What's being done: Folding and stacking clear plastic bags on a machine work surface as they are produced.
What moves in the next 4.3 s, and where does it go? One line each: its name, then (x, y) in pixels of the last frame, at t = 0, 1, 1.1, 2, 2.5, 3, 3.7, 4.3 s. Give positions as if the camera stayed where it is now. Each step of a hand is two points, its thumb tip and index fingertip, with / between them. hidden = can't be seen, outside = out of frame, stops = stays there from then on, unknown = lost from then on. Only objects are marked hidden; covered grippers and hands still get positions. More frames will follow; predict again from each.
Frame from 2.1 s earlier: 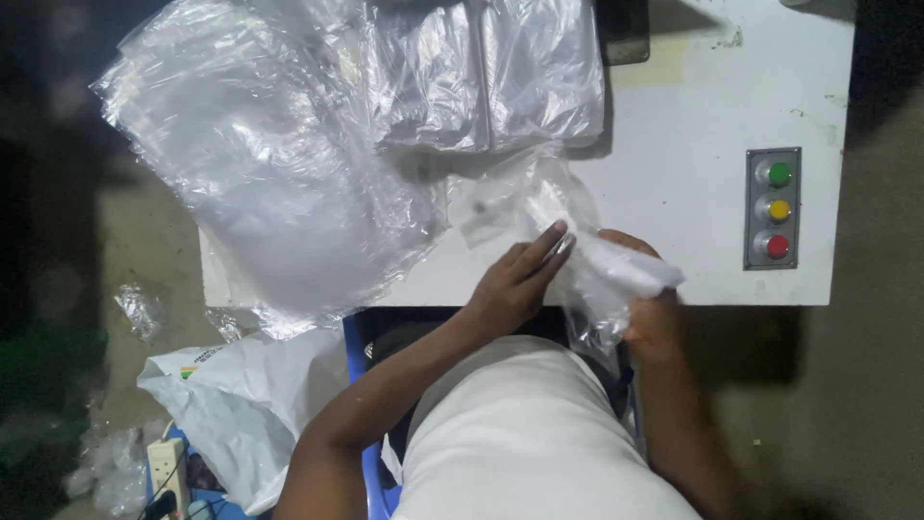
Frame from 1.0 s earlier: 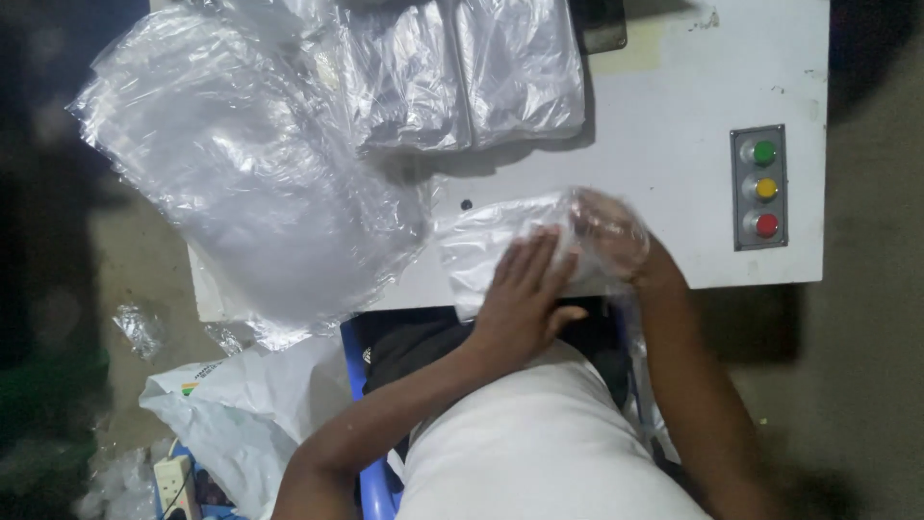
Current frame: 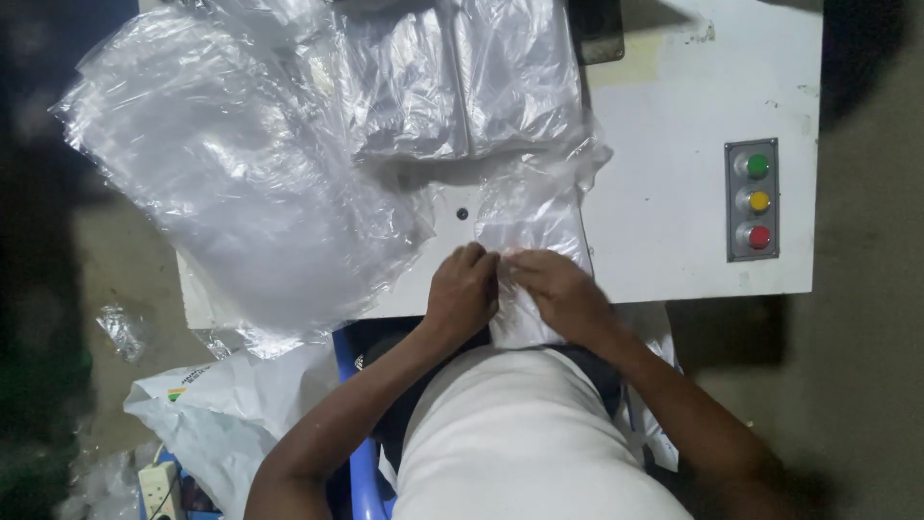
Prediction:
bundle of clear plastic bags: (534, 260) (548, 310) (548, 316) (499, 223) (520, 214) (552, 229) (512, 68) (515, 45)
left hand: (496, 283)/(498, 259) (547, 268)/(539, 253) (540, 265)/(540, 253) (489, 276)/(487, 254) (537, 265)/(539, 251) (560, 256)/(556, 253) (436, 122)/(405, 74) (290, 18)/(303, 41)
right hand: (516, 282)/(506, 273) (557, 274)/(558, 255) (554, 272)/(549, 249) outside (802, 27)/(802, 31) (562, 253)/(563, 271) (533, 71)/outside (659, 24)/(668, 14)

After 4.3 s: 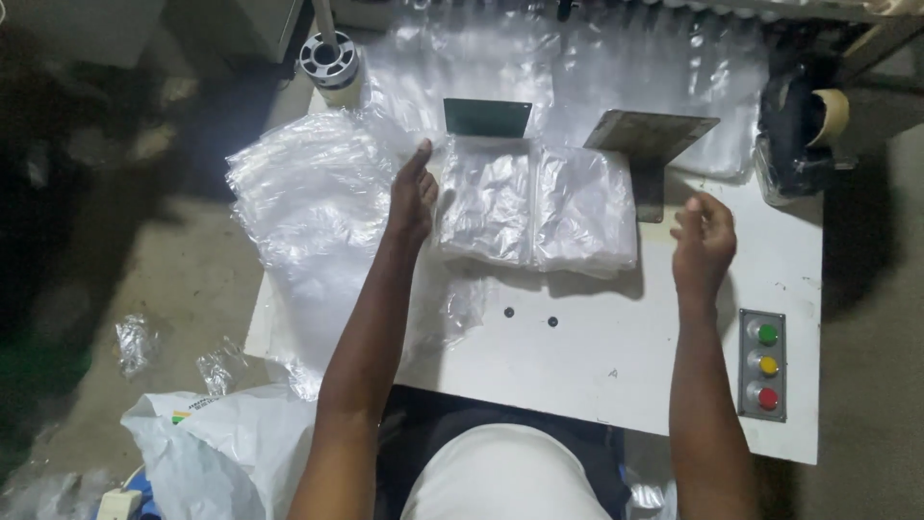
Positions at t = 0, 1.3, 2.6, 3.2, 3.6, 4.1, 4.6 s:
bundle of clear plastic bags: (455, 79) (455, 79) (322, 11) (577, 286) (551, 355) (554, 345) (548, 350)
bundle of clear plastic bags: (664, 87) (664, 87) (734, 165) (729, 254) stops
left hand: (428, 137)/(421, 150) (383, 88)/(393, 118) (436, 103)/(411, 111) (563, 275)/(494, 212) (528, 356)/(515, 357) (521, 327)/(521, 323) (537, 335)/(529, 319)
right hand: (694, 201)/(701, 195) (728, 224)/(746, 225) (754, 212)/(741, 207) (631, 294)/(637, 266) (590, 341)/(586, 347) (528, 397)/(526, 358) (568, 388)/(572, 361)

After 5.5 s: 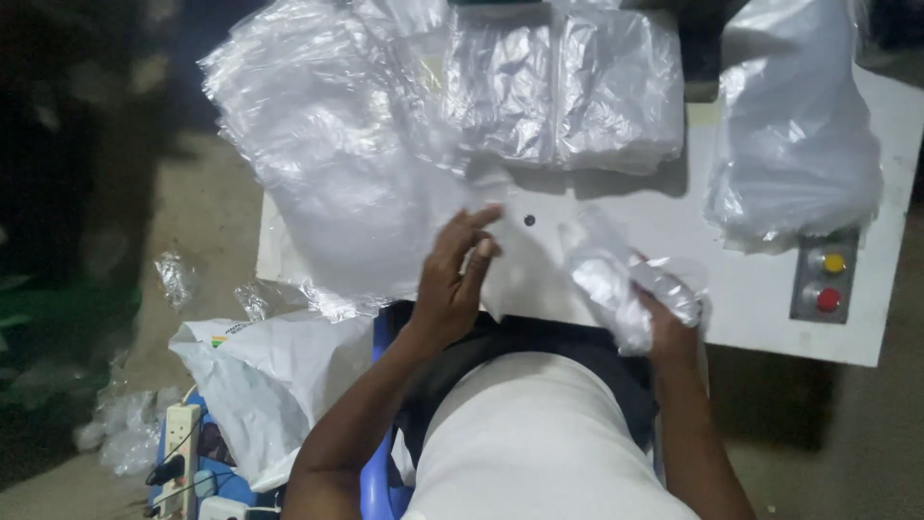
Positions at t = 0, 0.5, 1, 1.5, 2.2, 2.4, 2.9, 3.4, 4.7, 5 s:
bundle of clear plastic bags: (624, 282) (663, 284) (602, 320) (627, 288) (624, 227) (589, 242) (605, 250) (603, 245) (595, 253) (595, 253)
bundle of clear plastic bags: (794, 130) (794, 130) (794, 130) (794, 130) (794, 130) (794, 130) (794, 130) (794, 130) (630, 425) (564, 389)
single clear plastic bag: (498, 246) (654, 265) (629, 257) (601, 253) (636, 253) (611, 255) (631, 256) (613, 250) (643, 258) (643, 258)
left hand: (490, 242)/(499, 251) (511, 228)/(567, 241) (554, 267)/(547, 264) (574, 274)/(603, 258) (682, 410)/(686, 401) (623, 339)/(640, 319) (578, 249)/(579, 205) (559, 247)/(563, 202) (611, 305)/(628, 329) (526, 382)/(538, 388)
right hand: (619, 286)/(623, 273) (652, 324)/(645, 309) (586, 323)/(608, 299) (635, 298)/(622, 283) (666, 239)/(610, 221) (604, 233)/(612, 209) (782, 227)/(799, 200) (588, 259)/(642, 208) (674, 392)/(702, 376) (648, 399)/(668, 311)

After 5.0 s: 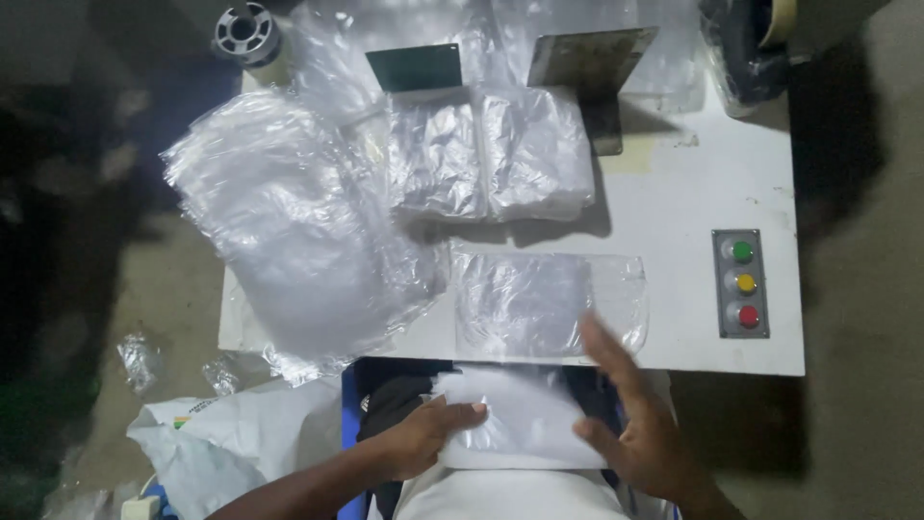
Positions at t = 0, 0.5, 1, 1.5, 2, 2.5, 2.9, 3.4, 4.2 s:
bundle of clear plastic bags: (513, 419) (504, 451) (539, 331) (545, 301) (547, 306) (565, 309) (550, 307) (610, 303) (631, 325)
single clear plastic bag: hidden hidden hidden hidden hidden hidden hidden (455, 254) (539, 294)
left hand: (481, 418)/(494, 424) (488, 379)/(500, 349) (468, 325)/(484, 296) (501, 291)/(474, 251) (517, 304)/(490, 263) (510, 320)/(463, 274) (335, 281)/(314, 290) (450, 280)/(461, 291) (476, 296)/(472, 307)
right hand: (578, 417)/(590, 335) (560, 422)/(476, 399) (551, 326)/(559, 321) (544, 301)/(581, 261) (575, 307)/(627, 270) (575, 333)/(566, 312) (529, 324)/(534, 298) (614, 304)/(632, 301) (624, 343)/(638, 302)

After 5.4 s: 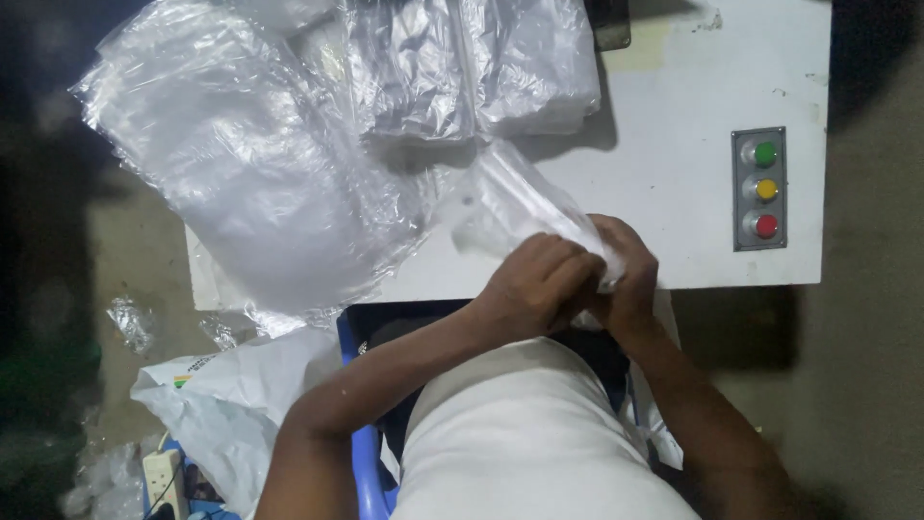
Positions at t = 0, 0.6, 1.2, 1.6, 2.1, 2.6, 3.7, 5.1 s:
bundle of clear plastic bags: (541, 217) (545, 232) (549, 236) (536, 268) (530, 286) (520, 300) (488, 219) (407, 68)
single clear plastic bag: (520, 209) (553, 231) (558, 233) (542, 248) (530, 286) (520, 300) (488, 219) (407, 68)
left hand: (596, 287)/(595, 260) (574, 310)/(571, 253) (534, 237)/(542, 195) (515, 255)/(512, 239) (529, 245)/(520, 219) (523, 252)/(517, 250) (532, 234)/(526, 227) (361, 88)/(320, 66)
right hand: (587, 230)/(592, 231) (666, 178)/(677, 170) (547, 208)/(583, 158) (545, 245)/(546, 224) (547, 231)/(559, 216) (544, 256)/(550, 256) (734, 42)/(736, 49) (431, 84)/(433, 34)

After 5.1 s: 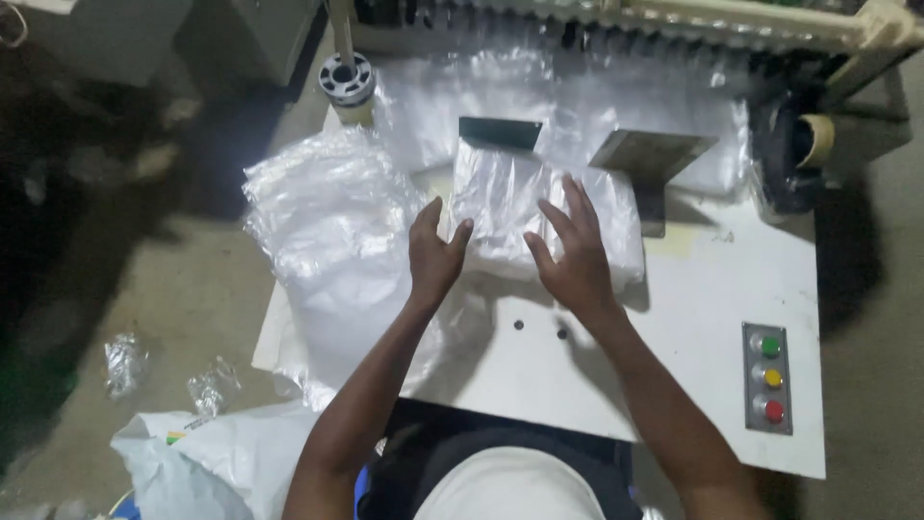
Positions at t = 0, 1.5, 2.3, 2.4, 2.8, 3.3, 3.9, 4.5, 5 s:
bundle of clear plastic bags: (502, 207) (514, 182) stops
single clear plastic bag: (502, 207) (514, 182) stops
bundle of clear plastic bags: (455, 98) (455, 98) (455, 98) (455, 98) (455, 98) (451, 99) (378, 75) (469, 266) (600, 351)
bundle of clear plastic bags: (657, 113) (657, 113) (657, 113) (657, 113) (657, 113) (657, 113) (709, 113) (752, 256) (752, 256)
left hand: (471, 214)/(441, 191) (409, 115)/(410, 129) (412, 111)/(413, 126) (408, 100)/(414, 114) (389, 71)/(408, 90) (403, 61)/(414, 71) (424, 83)/(400, 77) (443, 306)/(475, 301) (556, 363)/(563, 346)
right hand: (530, 225)/(541, 194) (698, 255)/(697, 251) (699, 254)/(698, 250) (698, 254)/(698, 251) (758, 209)/(775, 212) (769, 130)/(754, 144) (719, 139)/(737, 128) (701, 367)/(628, 308) (658, 383)/(627, 365)

